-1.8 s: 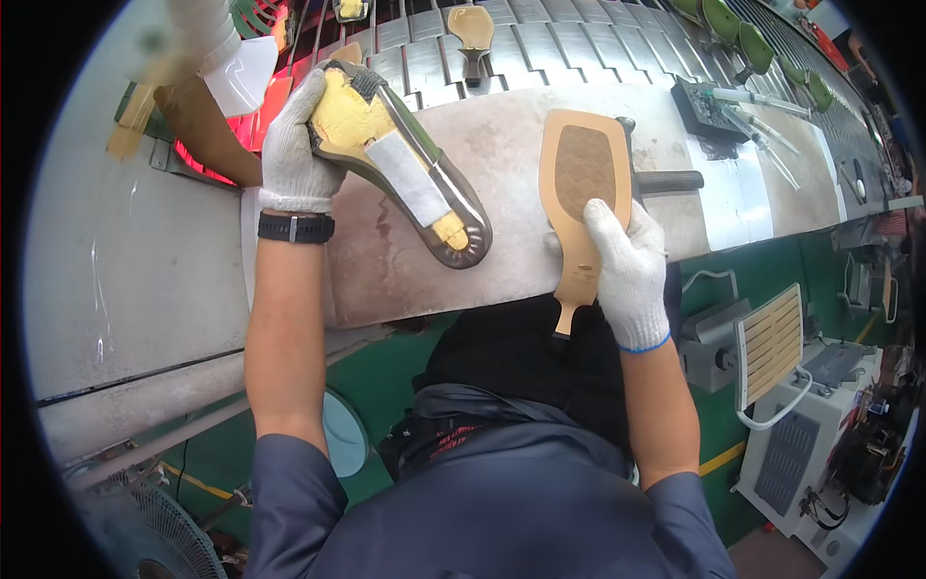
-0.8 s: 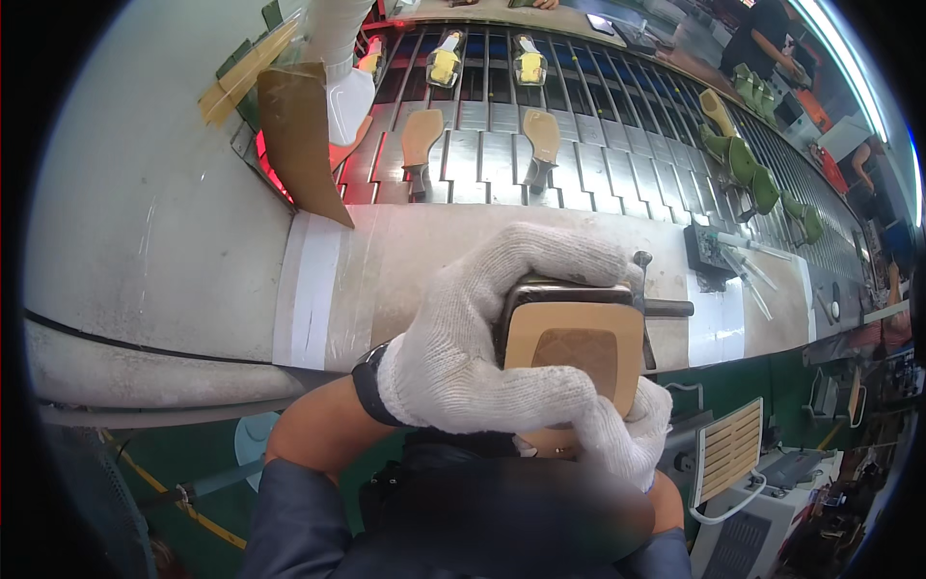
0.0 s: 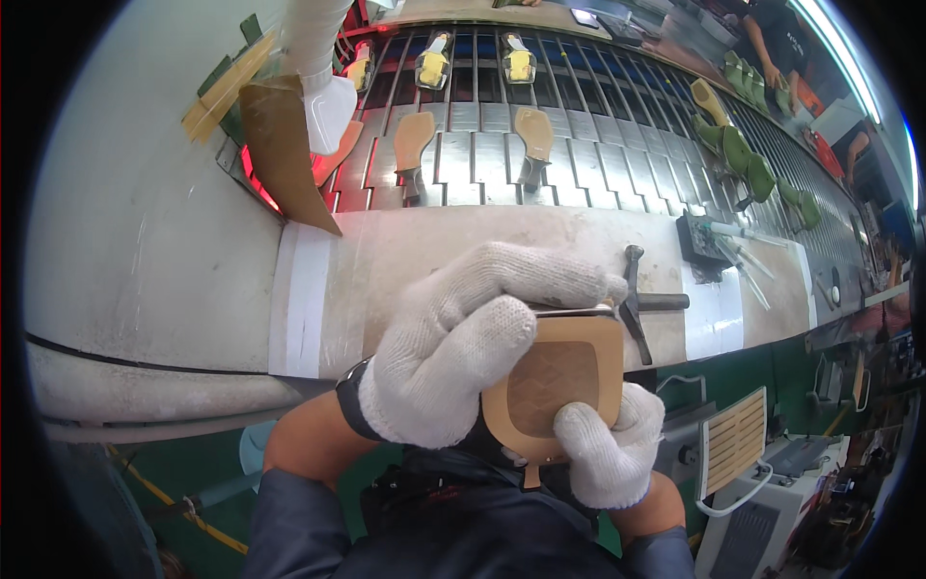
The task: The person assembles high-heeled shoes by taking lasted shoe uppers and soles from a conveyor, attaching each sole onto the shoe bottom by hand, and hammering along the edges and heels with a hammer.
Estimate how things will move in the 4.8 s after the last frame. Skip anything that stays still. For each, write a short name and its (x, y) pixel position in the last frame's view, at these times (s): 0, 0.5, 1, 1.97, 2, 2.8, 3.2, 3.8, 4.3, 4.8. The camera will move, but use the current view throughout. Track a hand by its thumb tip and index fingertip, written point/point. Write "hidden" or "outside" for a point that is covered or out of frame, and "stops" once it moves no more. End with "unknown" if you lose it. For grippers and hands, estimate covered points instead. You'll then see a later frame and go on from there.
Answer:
shoe upper on green last: (561, 311) (549, 245) (549, 332) (480, 337) (477, 339) (487, 290) (498, 321) (491, 322) (467, 327) (479, 348)
tan sole with silver heel: (554, 388) (572, 346) (619, 312) (438, 391) (436, 388) (569, 359) (545, 309) (510, 357) (484, 352) (509, 341)
left hand: (538, 309)/(582, 284) (521, 165)/(592, 218) (583, 217)/(612, 165) (425, 288)/(424, 260) (420, 282)/(418, 253) (534, 245)/(545, 213) (414, 225)/(459, 225) (434, 248)/(527, 268) (421, 258)/(518, 271) (522, 220)/(533, 232)
right hand: (554, 405)/(531, 393) (584, 356)/(549, 354) (639, 306)/(601, 292) (457, 422)/(458, 392) (457, 419)/(458, 391) (526, 374)/(583, 231) (631, 361)/(625, 327) (536, 386)/(518, 334) (501, 352)/(494, 312) (518, 287)/(528, 288)

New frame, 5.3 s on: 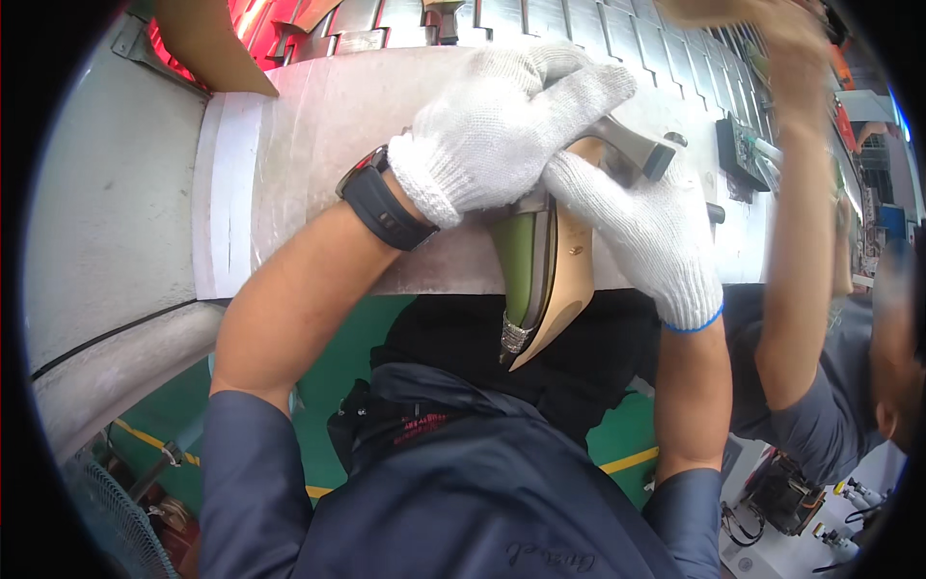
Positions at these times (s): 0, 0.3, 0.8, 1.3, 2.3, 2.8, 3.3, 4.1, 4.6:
shoe upper on green last: (521, 253) (521, 254) (508, 247) (519, 209) (528, 220) (538, 214) (544, 214) (541, 203) (577, 214)
tan sole with silver heel: (572, 253) (573, 247) (556, 250) (513, 274) (489, 308) (519, 284) (521, 279) (543, 261) (594, 244)
black cobbler's hammer: (713, 213) (713, 213) (713, 213) (713, 213) (713, 213) (713, 213) (713, 213) (713, 213) (691, 285)
left hand: (602, 87)/(610, 95) (610, 99)/(613, 92) (530, 147)/(514, 53) (484, 306)/(487, 218) (488, 304)/(493, 205) (478, 269)/(486, 172) (480, 268)/(487, 166) (494, 259)/(493, 161) (545, 266)/(624, 158)
right hand: (544, 174)/(560, 141) (558, 184)/(560, 168) (552, 205)/(564, 179) (535, 275)/(552, 184) (526, 302)/(529, 293) (543, 280)/(552, 238) (538, 268)/(564, 251) (632, 211)/(645, 158) (657, 261)/(672, 220)

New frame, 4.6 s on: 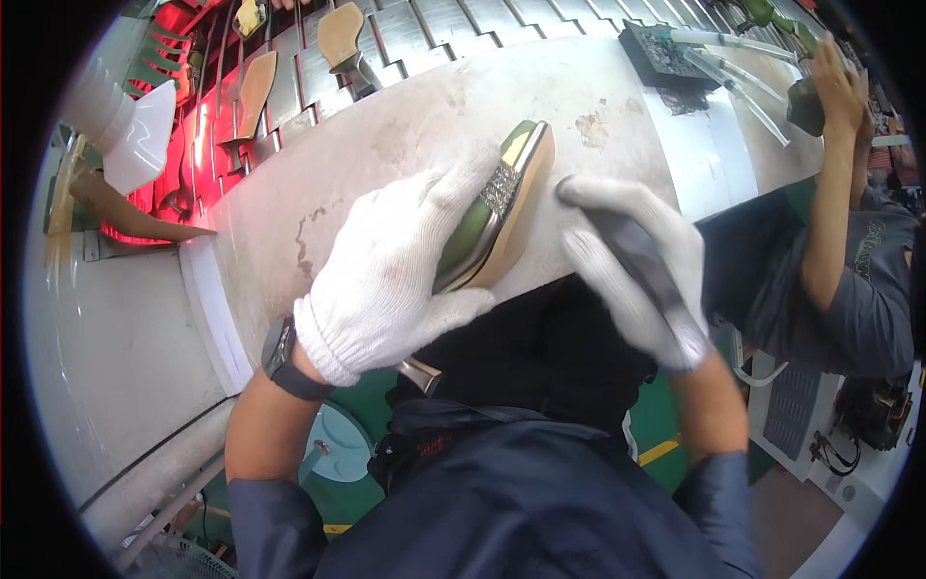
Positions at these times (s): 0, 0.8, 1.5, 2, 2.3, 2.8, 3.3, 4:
shoe upper on green last: (466, 232) (480, 233) (451, 234) (446, 232) (442, 234) (476, 229) (242, 259) (319, 325)
tan sole with silver heel: (499, 253) (504, 245) (447, 290) (439, 289) (440, 292) (493, 251) (307, 231) (459, 461)
black cobbler's hammer: (634, 253) (619, 132) (477, 345) (428, 377) (427, 402) (559, 283) (626, 165) outside
left hand: (466, 292)/(485, 152) (462, 295)/(486, 155) (420, 319)/(426, 186) (423, 318)/(419, 190) (420, 309)/(416, 186) (487, 257)/(468, 151) (390, 303)/(262, 37) (495, 392)/(468, 354)
right hand: (589, 239)/(585, 186) (577, 173)/(556, 135) (473, 334)/(488, 288) (426, 370)/(420, 324) (424, 372)/(405, 336) (524, 242)/(516, 198) (588, 133)/(566, 128) outside/(527, 540)

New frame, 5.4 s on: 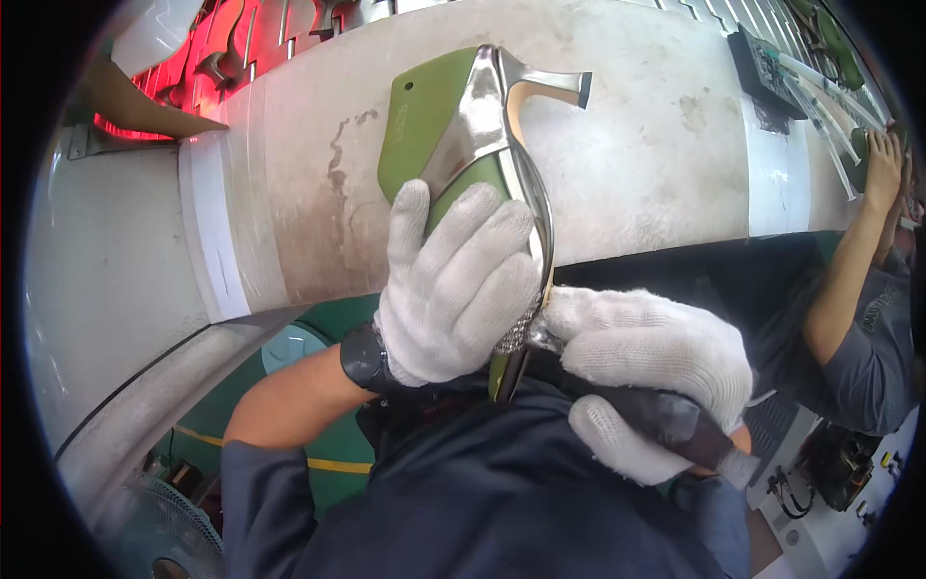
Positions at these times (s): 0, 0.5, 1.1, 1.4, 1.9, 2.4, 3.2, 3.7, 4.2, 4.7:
shoe upper on green last: (460, 181) (472, 174) (472, 218) (489, 224) (480, 217) (356, 143) outside outside stops
tan sole with silver heel: (532, 181) (536, 177) (540, 221) (569, 213) (553, 215) (397, 203) outside outside stops
black cobbler's hammer: (648, 408) (653, 385) (668, 182) (645, 147) (662, 147) (678, 141) stops
tan sole with silver heel: (336, 12) (336, 12) (336, 12) (336, 12) (336, 12) (336, 12) outside (474, 1) (485, 29) (488, 37)
left hand: (510, 275)/(519, 255) (510, 271)/(521, 254) (517, 276)/(524, 304) (536, 308)/(527, 324) (524, 300)/(518, 313) (213, 298)/(237, 159) (348, 10)/(319, 6) (535, 141)/(549, 62) (526, 206)/(559, 145) (533, 176)/(544, 145)
right hand: (574, 395)/(565, 350) (586, 391)/(604, 325) (595, 194)/(576, 154) (595, 136)/(570, 103) (580, 157)/(560, 151) (653, 236)/(650, 157) outside (401, 241)/(340, 83) (424, 310)/(319, 228) (570, 133)/(556, 76)

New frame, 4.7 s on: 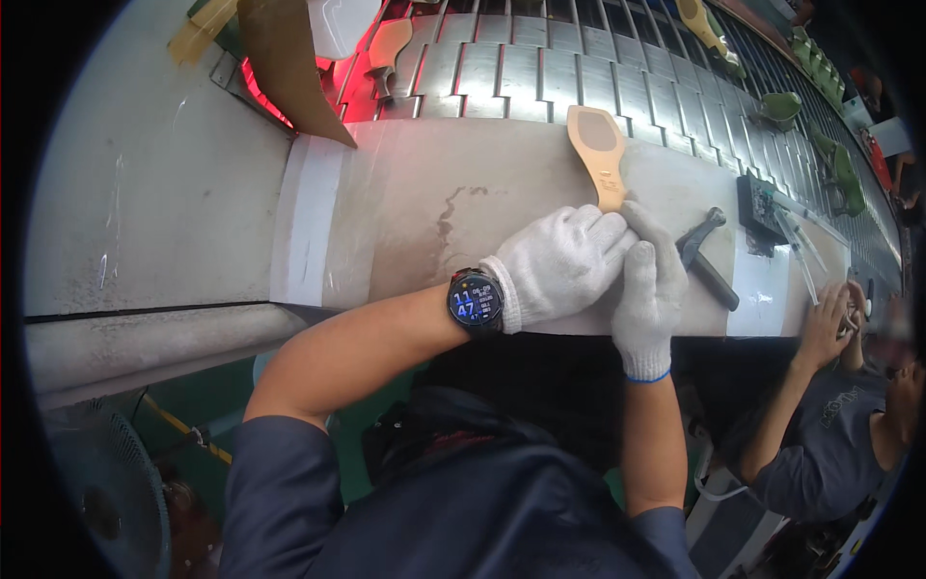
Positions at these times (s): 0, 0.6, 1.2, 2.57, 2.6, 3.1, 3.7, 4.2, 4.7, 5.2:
tan sole with silver heel: (602, 166) (589, 162) (609, 138) (583, 366) (584, 362) (633, 417) (561, 383) (550, 393) (598, 367) (647, 336)
shoe upper on green last: outside outside outside (468, 282) (466, 285) (478, 304) (490, 395) (441, 483) (473, 357) (572, 256)
left hand: (602, 263)/(614, 245) (552, 38)/(510, 13) (534, 5)/outside (494, 353)/(504, 354) (499, 359)/(511, 355) (579, 271)/(596, 129) (574, 491)/(648, 232) (575, 481)/(637, 253) (466, 86)/(658, 178) (620, 268)/(666, 130)
right hand: (635, 241)/(633, 204) (593, 245)/(610, 222) (585, 231)/(602, 214) (578, 367)/(563, 358) (587, 364)/(570, 354) (628, 429)/(593, 384) (546, 397)/(510, 396) (530, 406)/(499, 398) (605, 363)/(557, 334) (655, 319)/(612, 291)

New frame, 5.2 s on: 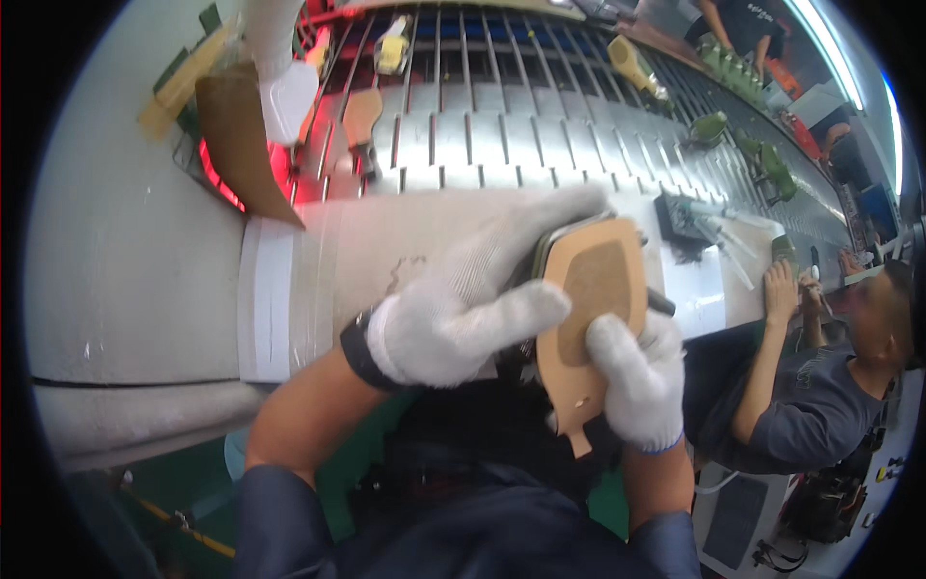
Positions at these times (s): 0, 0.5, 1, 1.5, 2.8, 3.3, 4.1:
tan sole with silver heel: (587, 326) (492, 413) (448, 438) (408, 382) (503, 349) (457, 377) (443, 366)
shoe upper on green last: (535, 275) (506, 342) (476, 376) (454, 316) (458, 313) (431, 357) (412, 360)
left hand: (560, 285)/(580, 197) (451, 360)/(496, 291) (434, 360)/(449, 338) (364, 345)/(378, 322) (531, 250)/(520, 219) (428, 237)/(491, 270) (448, 231)/(470, 255)
right hand: (593, 319)/(561, 309) (509, 414)/(506, 404) (456, 444)/(472, 444) (441, 402)/(458, 386) (602, 325)/(591, 289) (476, 360)/(465, 327) (460, 310)/(450, 266)

